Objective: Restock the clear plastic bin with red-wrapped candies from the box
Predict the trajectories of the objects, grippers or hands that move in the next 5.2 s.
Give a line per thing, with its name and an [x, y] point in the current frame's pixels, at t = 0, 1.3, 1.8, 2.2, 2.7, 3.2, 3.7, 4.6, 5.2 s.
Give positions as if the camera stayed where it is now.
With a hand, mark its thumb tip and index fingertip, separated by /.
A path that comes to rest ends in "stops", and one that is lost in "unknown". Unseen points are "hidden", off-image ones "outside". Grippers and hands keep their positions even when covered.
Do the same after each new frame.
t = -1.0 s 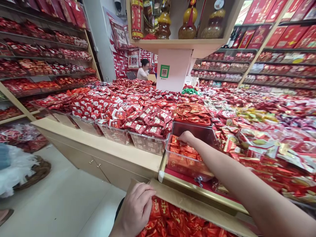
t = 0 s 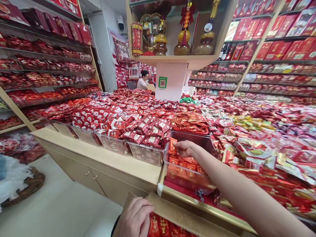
red-wrapped candy with gold print: hidden hidden hidden hidden hidden [192, 230] [187, 236] [190, 156] [180, 150]
left hand: [145, 213]/[154, 211] [146, 214]/[155, 211] [146, 212]/[155, 209] [149, 213]/[158, 211] outside [188, 217]/[189, 214] outside/[180, 220] [158, 199]/[164, 195] [157, 201]/[163, 199]
right hand: [174, 144]/[175, 146] [175, 138]/[179, 139] unknown

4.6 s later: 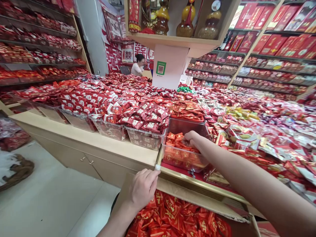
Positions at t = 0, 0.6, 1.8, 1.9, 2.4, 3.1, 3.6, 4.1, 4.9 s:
red-wrapped candy with gold print: [185, 142] [175, 136] hidden hidden hidden hidden hidden hidden hidden
left hand: [156, 178]/[161, 174] [155, 179]/[160, 177] [154, 180]/[159, 177] [154, 180]/[159, 177] [155, 180]/[160, 177] [154, 180]/[160, 177] [155, 179]/[160, 177] [159, 182]/[164, 180] [186, 197]/[183, 195]
right hand: [182, 140]/[181, 138] [174, 139]/[177, 135] [178, 145]/[173, 133] [178, 145]/[173, 134] [181, 143]/[173, 136] [175, 137]/[175, 132] outside/[171, 206] unknown

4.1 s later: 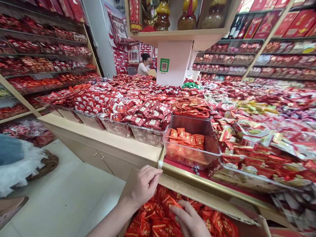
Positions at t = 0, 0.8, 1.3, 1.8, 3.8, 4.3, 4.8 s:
red-wrapped candy with gold print: hidden [178, 189] [187, 127] hidden hidden hidden hidden
left hand: [159, 176]/[164, 174] [183, 191]/[182, 188] [161, 161]/[162, 156] [159, 169]/[162, 170] [159, 169]/[161, 169] [184, 189]/[183, 183] [186, 179]/[183, 174]

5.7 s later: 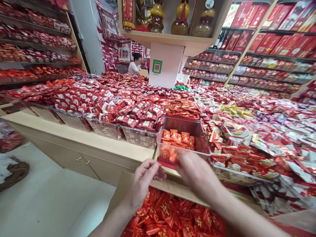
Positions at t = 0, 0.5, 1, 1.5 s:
left hand: [157, 165]/[161, 169] [153, 174]/[155, 174] stops
right hand: [178, 162]/[175, 161] [181, 132]/[179, 131] [183, 141]/[181, 138] [186, 144]/[184, 140]

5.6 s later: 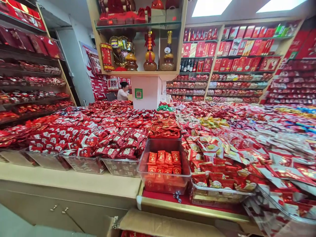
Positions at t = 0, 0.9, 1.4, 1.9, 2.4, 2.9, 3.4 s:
red-wrapped candy with gold print: hidden hidden outside outside outside [163, 228] [170, 233]
left hand: [133, 218]/[136, 212] outside outside/[163, 236] outside [157, 236]/[159, 232] [163, 233]/[156, 214] outside/[162, 226]

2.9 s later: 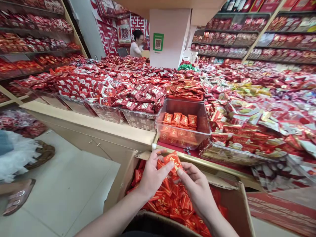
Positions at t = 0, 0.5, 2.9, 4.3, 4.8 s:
red-wrapped candy with gold print: [173, 162] [178, 166] [184, 142] [171, 117] [168, 158]
left hand: [174, 165]/[167, 153] [177, 172]/[171, 162] [161, 175]/[163, 171] unknown
right hand: [180, 171]/[177, 165] [183, 170]/[185, 172] [185, 151]/[183, 148] [168, 119]/[170, 121] [173, 159]/[173, 161]

